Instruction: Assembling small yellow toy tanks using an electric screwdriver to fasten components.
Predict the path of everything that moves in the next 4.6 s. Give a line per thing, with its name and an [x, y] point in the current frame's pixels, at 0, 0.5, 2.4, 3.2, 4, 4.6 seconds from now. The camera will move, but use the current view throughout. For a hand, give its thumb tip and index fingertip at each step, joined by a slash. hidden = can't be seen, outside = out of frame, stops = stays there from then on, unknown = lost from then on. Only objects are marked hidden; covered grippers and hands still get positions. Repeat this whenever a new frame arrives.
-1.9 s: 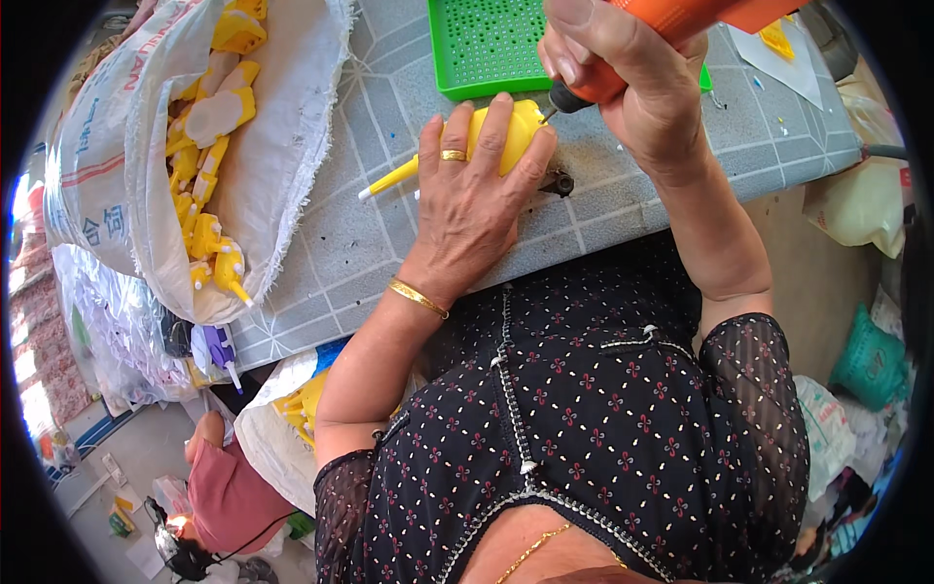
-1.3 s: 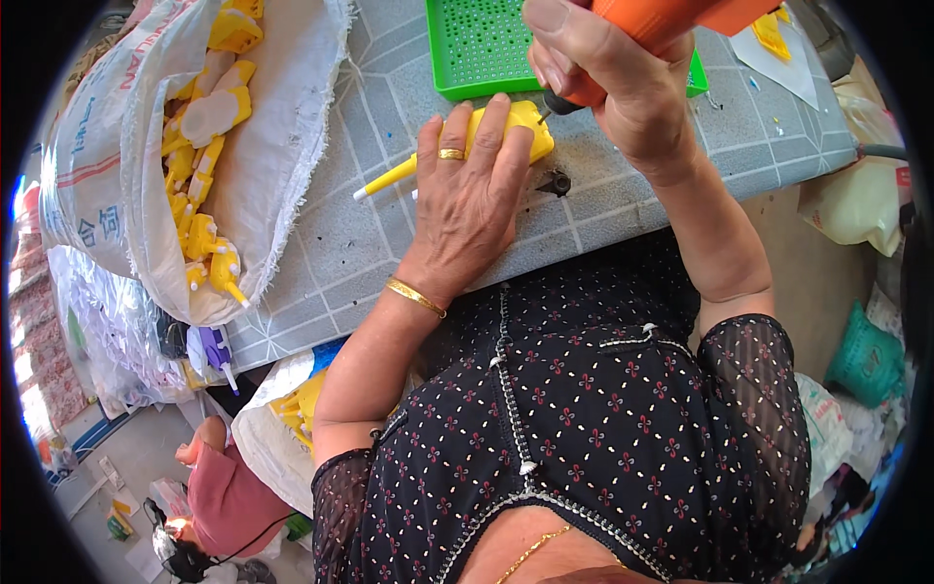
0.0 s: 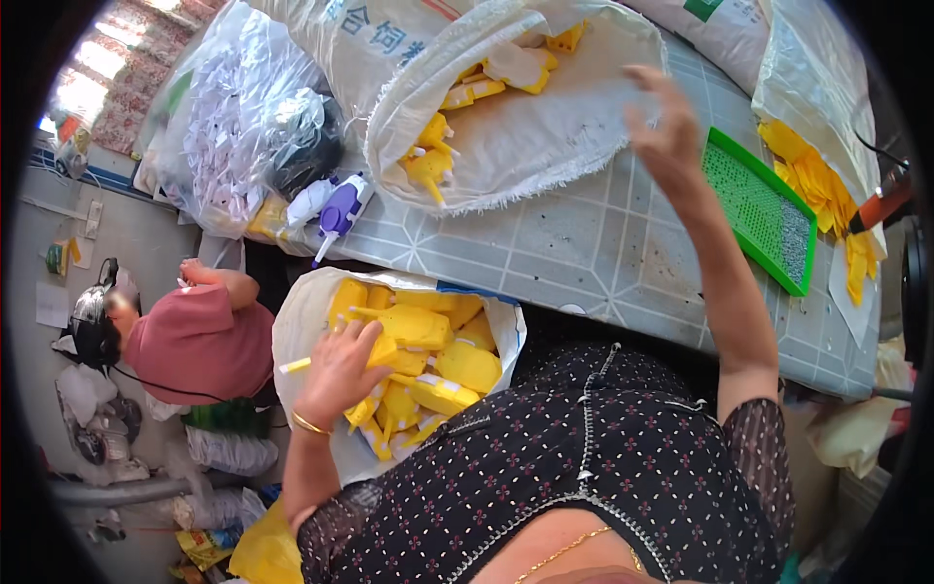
orange electric screwdriver: [884, 203] [884, 203] [884, 203] [884, 203] [884, 203] [816, 185]
yellow toy tank turret: [365, 352] [380, 371] hidden hidden hidden hidden
yellow toy tank turret: [473, 92] [485, 109] [687, 239] [668, 221] [679, 241] [684, 242]
yellow plastic cover plate: hidden hidden [702, 255] [679, 234] [691, 251] [696, 251]
left hand: [391, 371]/[380, 325] [415, 347]/[408, 307] [667, 220]/[681, 200] [648, 202]/[657, 186] [678, 276]/[691, 226] [681, 276]/[696, 225]
right hand: [632, 106]/[632, 70] [505, 100]/[503, 90] [701, 299]/[730, 272] [682, 275]/[702, 239] [787, 253]/[818, 233] [799, 141]/[798, 150]

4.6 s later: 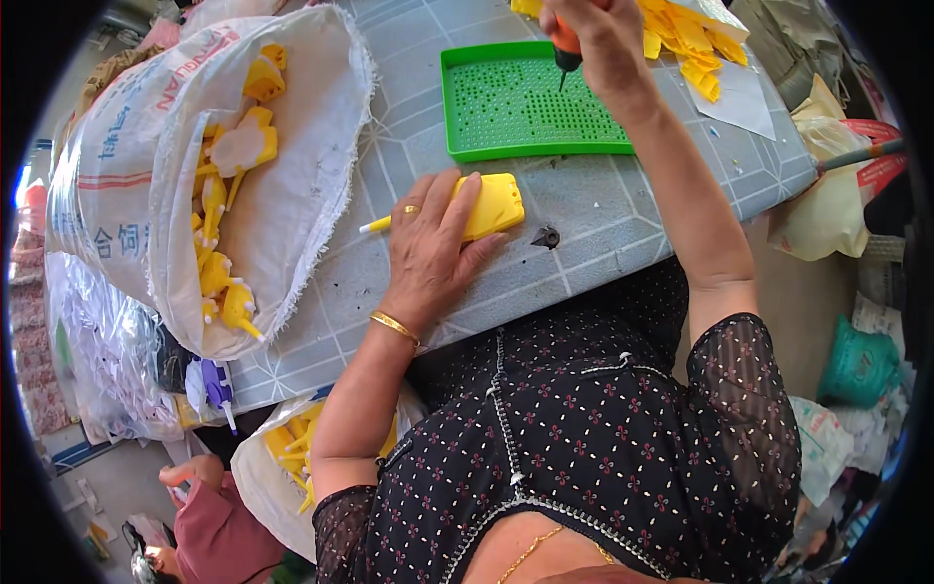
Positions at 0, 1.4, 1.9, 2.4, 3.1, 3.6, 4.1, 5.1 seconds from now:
orange electric screwdriver: [572, 26] [555, 51] [556, 55] [565, 56] [516, 108] [509, 117] [510, 111] [469, 130]
right hand: outside [513, 25]/[529, 5] [527, 26]/[536, 29] outside [529, 76]/[524, 50] [540, 79]/[526, 54] [536, 75]/[525, 49] [488, 119]/[518, 105]

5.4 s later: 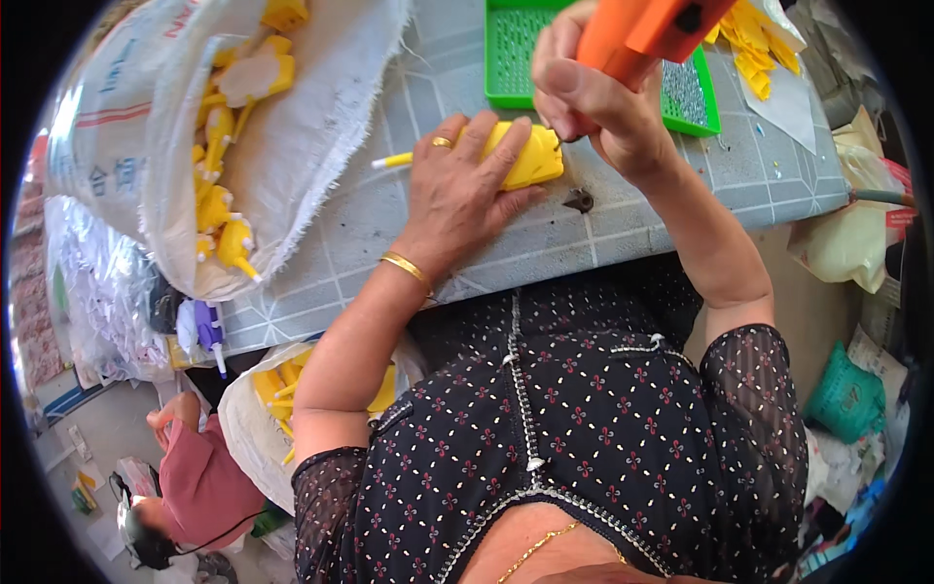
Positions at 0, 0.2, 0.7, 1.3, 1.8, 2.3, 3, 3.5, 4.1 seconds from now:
orange electric screwdriver: [628, 41] [764, 3] hidden hidden hidden hidden hidden hidden hidden
yellow toy tank turret: [508, 156] [480, 156] [314, 421] [307, 431] hidden hidden hidden hidden hidden
yellow toy tank turret: [252, 76] [252, 76] [252, 76] [255, 87] [361, 152] [456, 153] [492, 155] [489, 165] [495, 171]
yellow plastic cover plate: [537, 156] [513, 149] [330, 409] hidden hidden hidden hidden hidden hidden
yellow plastic cover plate: hidden hidden hidden hidden hidden hidden [528, 150] [511, 186] [516, 194]
left hand: [535, 197]/[525, 128] [520, 189]/[502, 121] [346, 433]/[316, 392] [304, 255]/[300, 228] [314, 141]/[354, 110] [383, 128]/[464, 106] [453, 153]/[490, 120] [438, 153]/[484, 117] [472, 179]/[487, 121]
right hand: [535, 69]/[561, 46] outside [328, 78]/[307, 37] [264, 126]/[259, 79] [432, 164]/[425, 184] [704, 20]/[714, 21] [576, 172]/[569, 161] [542, 231]/[531, 179] [548, 249]/[520, 188]

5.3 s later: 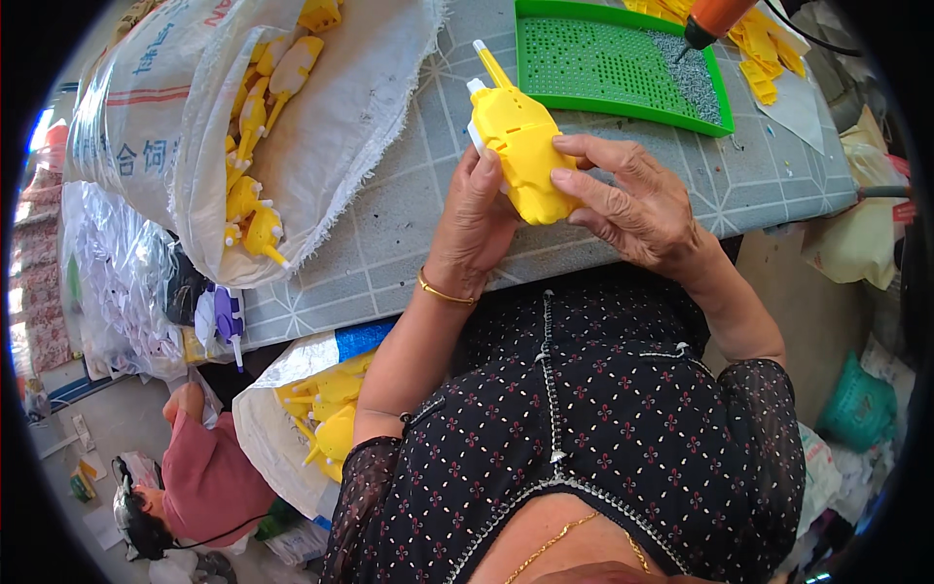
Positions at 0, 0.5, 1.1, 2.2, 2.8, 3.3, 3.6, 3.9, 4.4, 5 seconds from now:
orange electric screwdriver: [715, 18] [715, 18] [715, 18] [715, 18] outside outside outside outside [704, 21] [701, 39]
yellow toy tank turret: [524, 152] [526, 157] [533, 160] [551, 145] stops
yellow plastic cover plate: [537, 172] [541, 179] [546, 182] [570, 141] stops
left hand: [481, 148]/[519, 123] [487, 156]/[509, 122] [512, 171]/[514, 119] [574, 177]/[554, 114] stops
right hand: [580, 219]/[553, 178] [571, 229]/[550, 171] [584, 228]/[558, 174] [597, 163]/[590, 123] outside outside outside outside outside [654, 11]/[662, 16]

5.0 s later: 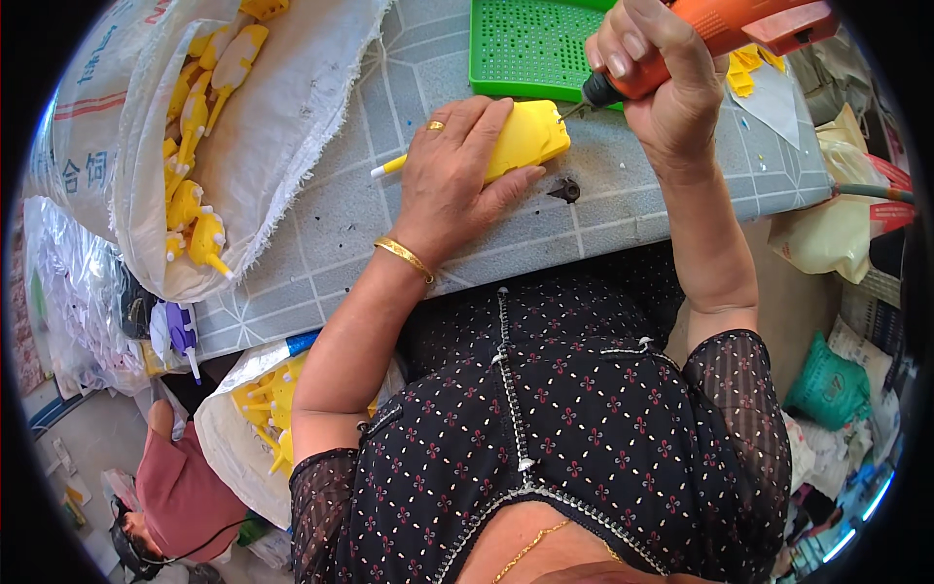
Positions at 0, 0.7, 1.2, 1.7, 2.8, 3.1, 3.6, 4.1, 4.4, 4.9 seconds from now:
orange electric screwdriver: [708, 29] [718, 55] [699, 46] [697, 51] [653, 41] [624, 30] [716, 2] [781, 70] stops
yellow toy tank turret: [511, 140] [513, 140] [512, 139] [513, 138] [517, 142] [518, 141] [495, 130] [259, 430] [266, 425] hidden
yellow toy tank turret: [236, 57] [236, 57] [236, 57] [236, 57] [236, 57] [236, 57] [236, 57] [236, 57] [238, 60] [287, 63]
yellow plastic cover plate: [534, 134] [537, 135] [535, 132] [532, 130] [543, 135] [542, 136] [527, 121] [268, 418] hidden hidden
left hand: [535, 173]/[507, 106] [536, 173]/[509, 105] [534, 175]/[533, 117] [533, 176]/[562, 131] [536, 174]/[534, 114] [551, 176]/[527, 103] [533, 160]/[496, 93] [283, 433]/[251, 403] [281, 427]/[248, 406] [283, 349]/[265, 306]
right hand: outside [608, 23]/[648, 30] [596, 25]/[622, 28] [619, 16]/[636, 27] [574, 19]/[596, 22] [563, 21]/[574, 21] outside [486, 54]/outside [273, 58]/[246, 35] [278, 67]/[278, 49]

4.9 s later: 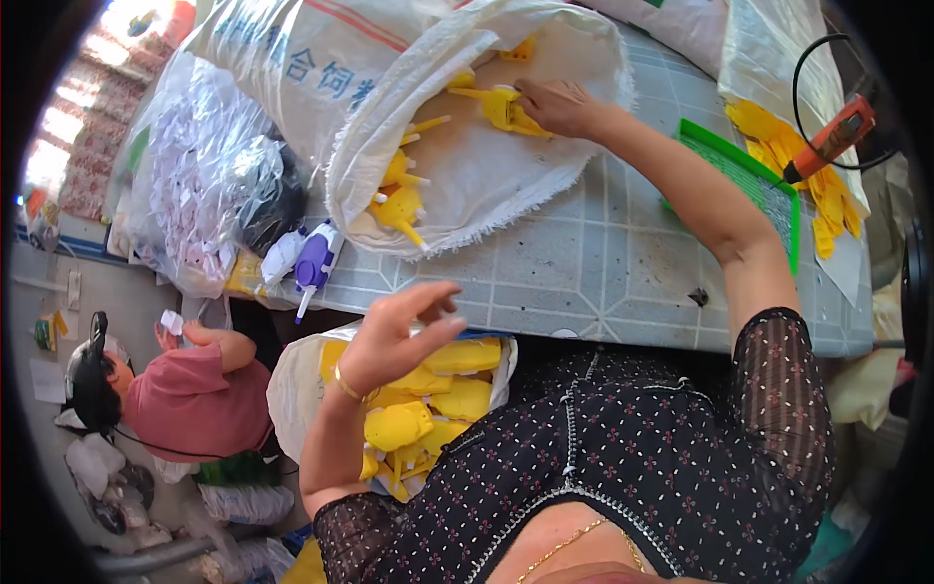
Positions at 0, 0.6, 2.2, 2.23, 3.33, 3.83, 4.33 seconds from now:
yellow toy tank turret: [514, 109] [591, 211] [658, 237] [658, 237] [654, 217] [668, 247] [655, 249]
yellow plastic cover plate: hidden hidden [667, 258] [667, 257] [672, 233] [685, 250] [676, 251]
left hand: [454, 328]/[451, 288] [589, 190]/[615, 186] [632, 198]/[668, 202] [631, 198]/[667, 202] [634, 197]/[658, 194] [678, 285]/[681, 224] [671, 278]/[668, 221]
right hand: [514, 111]/[513, 95] [701, 325]/[691, 304] [668, 295]/[681, 240] [668, 295]/[682, 241] [668, 268]/[683, 225] [693, 273]/[708, 233] [841, 270]/[866, 262]

